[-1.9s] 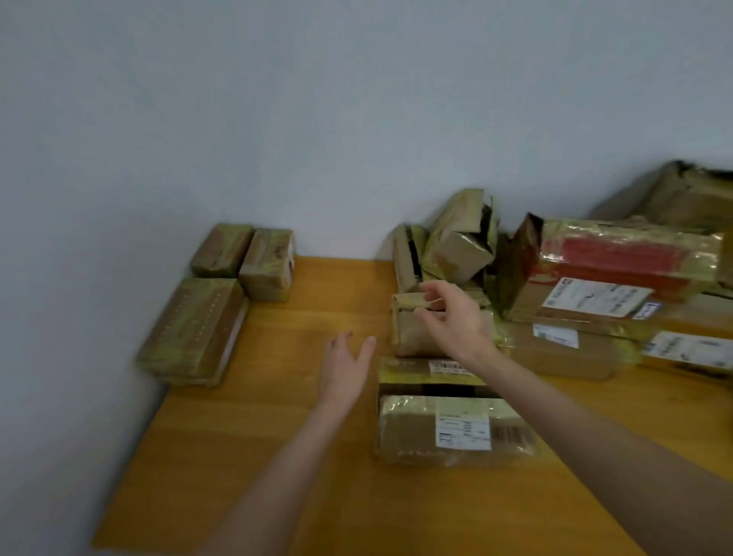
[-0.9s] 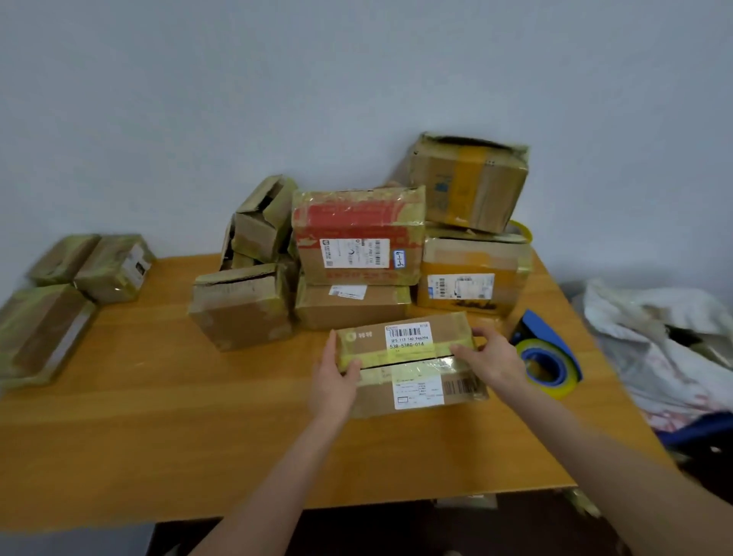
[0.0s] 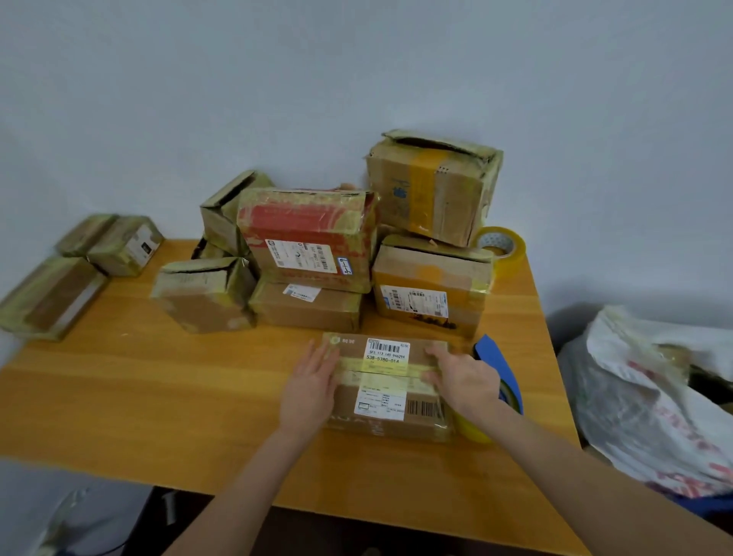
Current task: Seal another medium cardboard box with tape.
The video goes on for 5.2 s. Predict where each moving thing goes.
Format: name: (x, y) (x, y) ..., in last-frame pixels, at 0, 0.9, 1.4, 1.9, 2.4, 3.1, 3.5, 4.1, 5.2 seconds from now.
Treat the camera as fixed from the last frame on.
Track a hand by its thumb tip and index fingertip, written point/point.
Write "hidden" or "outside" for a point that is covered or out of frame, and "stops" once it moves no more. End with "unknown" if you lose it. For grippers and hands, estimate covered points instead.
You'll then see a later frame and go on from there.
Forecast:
brown cardboard box with yellow tape seam and white labels: (385, 383) (382, 384) (399, 386) (390, 394) (390, 394) (390, 394) (390, 394) (390, 394) (398, 388)
blue tape dispenser with tape roll: (496, 384) (488, 393) (446, 332) (390, 343) (391, 342) (383, 344) (405, 347) (400, 352) (430, 361)
left hand: (346, 368)/(340, 342) (354, 421)/(345, 356) (371, 420)/(358, 353) (313, 349)/(301, 338) (339, 332)/(346, 336) (325, 338)/(331, 345) (297, 345)/(303, 362) (316, 367)/(299, 359) (391, 422)/(372, 353)
right hand: (422, 366)/(429, 346) (498, 403)/(517, 395) (441, 344)/(449, 307) (387, 367)/(386, 324) (390, 369)/(389, 323) (380, 368)/(377, 321) (396, 362)/(390, 315) (393, 363)/(391, 318) (424, 370)/(417, 323)

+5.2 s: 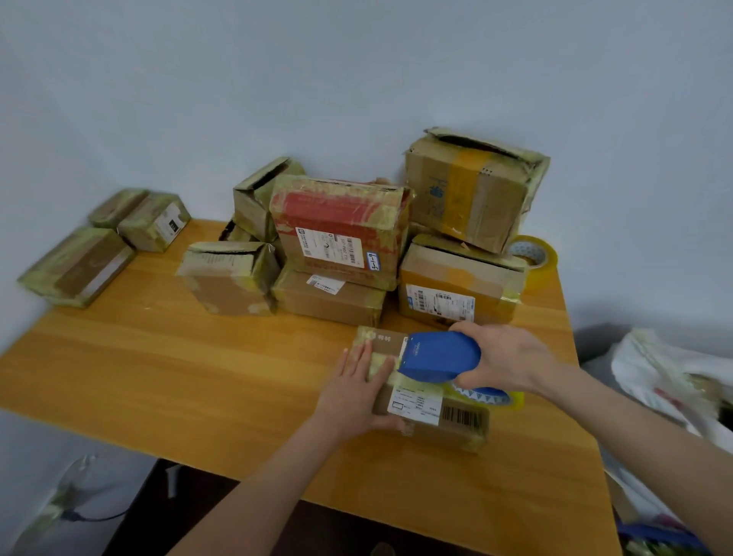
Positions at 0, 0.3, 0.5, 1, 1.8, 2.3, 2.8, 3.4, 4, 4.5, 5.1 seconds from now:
brown cardboard box with yellow tape seam and white labels: (420, 390) (406, 384) (396, 382) (397, 380) (390, 378) (392, 376) (390, 371) (391, 371) (392, 375) (391, 379) (391, 386)
blue tape dispenser with tape roll: (454, 366) (445, 360) (435, 359) (482, 377) (532, 386) (521, 401) (551, 415) (520, 405) (509, 398) (524, 395) (524, 395)
left hand: (410, 424)/(394, 351) (403, 424)/(388, 352) (390, 418)/(379, 350) (392, 416)/(380, 343) (409, 423)/(404, 355) (470, 421)/(444, 351) (455, 421)/(442, 356) (460, 427)/(446, 361) (477, 414)/(444, 355) (385, 373)/(348, 331) (337, 376)/(290, 370)
right hand: (450, 375)/(445, 326) (435, 371)/(435, 316) (429, 368)/(423, 319) (481, 389)/(467, 342) (535, 405)/(512, 360) (525, 421)/(506, 373) (562, 441)/(536, 390) (509, 413)/(500, 387) (505, 377)/(511, 382) (434, 389)/(460, 351) (424, 415)/(456, 379)

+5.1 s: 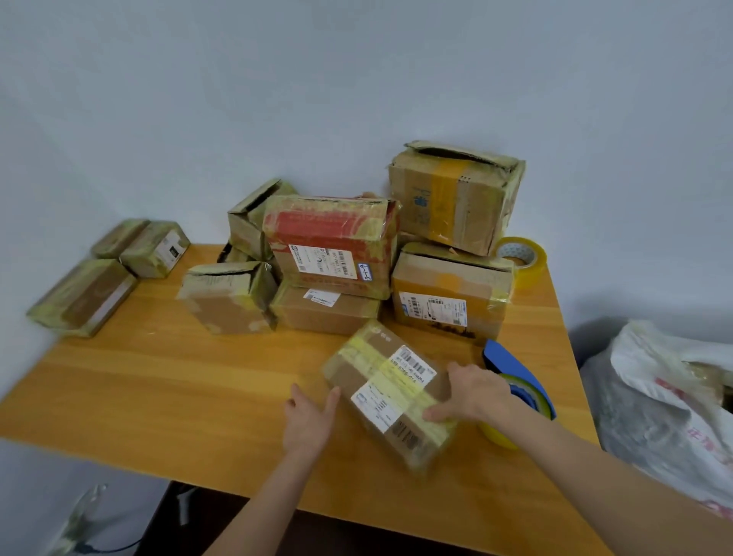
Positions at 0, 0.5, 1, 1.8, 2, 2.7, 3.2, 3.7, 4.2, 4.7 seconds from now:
brown cardboard box with yellow tape seam and white labels: (389, 392) (423, 364) stops
blue tape dispenser with tape roll: (517, 392) (517, 392) (510, 396) (535, 371) (524, 351) (460, 376) (529, 417) (539, 425) (537, 420) (546, 423)
left hand: (336, 387)/(291, 383) (405, 383)/(386, 377) (436, 422)/(436, 369) (443, 412)/(431, 362) (426, 331)/(419, 333) (402, 356)/(406, 371) (354, 389)/(360, 401) (366, 391)/(371, 406) (357, 380)/(363, 395) (365, 392)/(372, 405)
right hand: (423, 418)/(453, 381) (443, 397)/(455, 386) (510, 399)/(533, 394) (524, 371)/(540, 359) (523, 371)/(528, 336) (466, 403)/(457, 339) (537, 441)/(520, 385) (548, 451)/(536, 397) (549, 447)/(527, 387) (555, 444)/(531, 387)

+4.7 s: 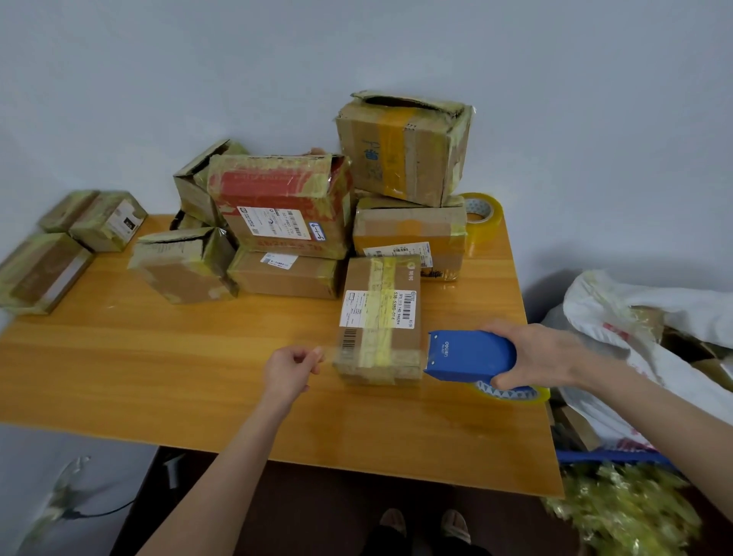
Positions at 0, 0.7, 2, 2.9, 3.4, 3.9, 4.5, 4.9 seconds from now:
blue tape dispenser with tape roll: (481, 362) (458, 366) (470, 373) (459, 341) (469, 341) stops
left hand: (318, 347)/(324, 359) (323, 358)/(322, 343) (389, 400)/(400, 345) (403, 392)/(401, 342) (357, 350)/(332, 331) (338, 356)/(329, 347) (371, 371)/(337, 322) (342, 372)/(334, 316)
right hand: (488, 381)/(472, 332) (464, 386)/(454, 344) (465, 388)/(457, 360) (464, 313)/(468, 326) (388, 358)/(422, 328) (402, 363)/(421, 332) (381, 368)/(409, 318) (396, 372)/(407, 319)

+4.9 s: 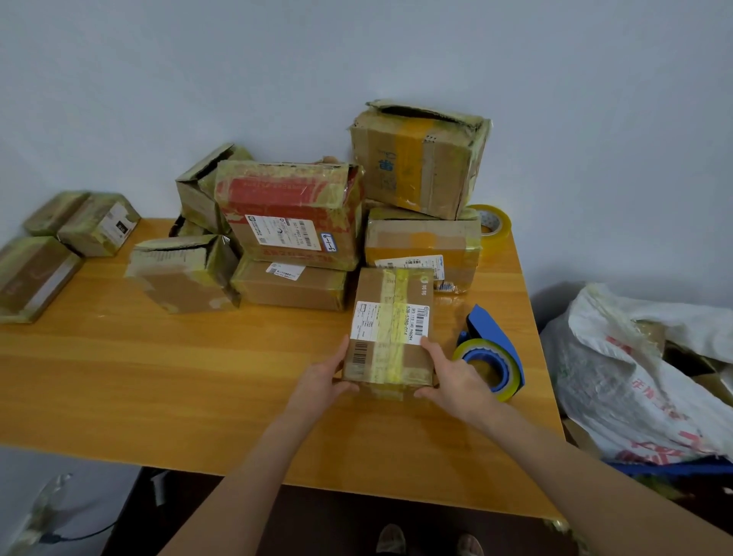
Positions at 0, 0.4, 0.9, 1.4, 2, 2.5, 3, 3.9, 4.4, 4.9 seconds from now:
brown cardboard box with yellow tape seam and white labels: (391, 330) (379, 341) (368, 373) (395, 339) (396, 333) (400, 335) (396, 341) stops
blue tape dispenser with tape roll: (489, 355) (489, 355) (489, 355) (489, 355) (482, 363) (503, 329) (473, 340) (463, 351) (471, 365) (499, 382)
left hand: (355, 388)/(347, 330) (382, 384)/(352, 327) (325, 377)/(295, 365) (410, 382)/(369, 324) (402, 394)/(387, 327) (416, 375)/(385, 317) (401, 293)/(413, 321) (381, 326)/(400, 346) (357, 353)/(358, 365) (338, 373)/(340, 388)
right hand: (413, 389)/(422, 333) (374, 424)/(359, 409) (396, 370)/(415, 334) (431, 348)/(440, 349) (493, 364)/(510, 363) (499, 347)/(500, 316) (488, 369)/(462, 319) (481, 381)/(452, 327) (483, 388)/(460, 336) (513, 404)/(492, 357)

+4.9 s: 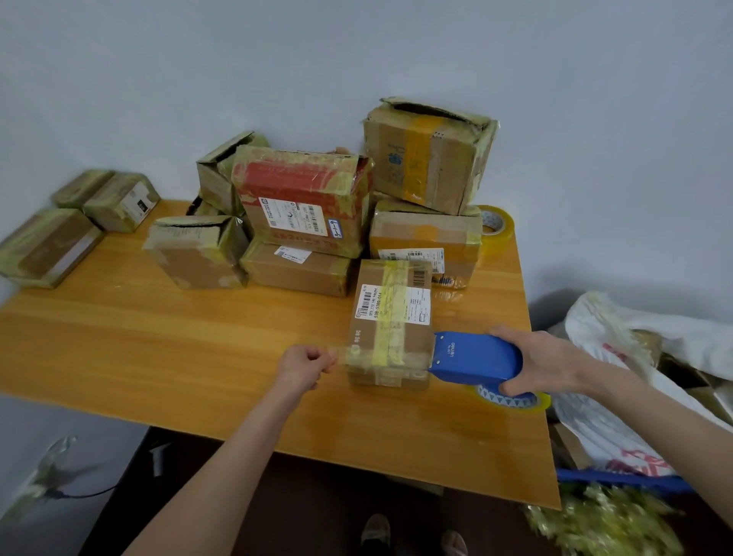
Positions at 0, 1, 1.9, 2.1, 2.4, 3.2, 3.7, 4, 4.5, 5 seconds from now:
blue tape dispenser with tape roll: (484, 367) (473, 372) (478, 377) (486, 380) (489, 346) (473, 341) stops
left hand: (334, 351)/(335, 365) (412, 389)/(418, 337) (403, 400)/(417, 341) (403, 401)/(417, 342) (406, 403)/(417, 342) (369, 349)/(344, 332) (353, 355)/(344, 336) (355, 365)/(343, 341) (368, 369)/(341, 316) (395, 372)/(384, 322)
right hand: (497, 390)/(481, 345) (467, 395)/(462, 338) (481, 393)/(456, 344) (479, 389)/(468, 362) (475, 341)/(480, 321) (402, 359)/(429, 334) (412, 364)/(432, 331) (409, 367)/(420, 334) (389, 368)/(412, 341) (391, 372)/(391, 326)

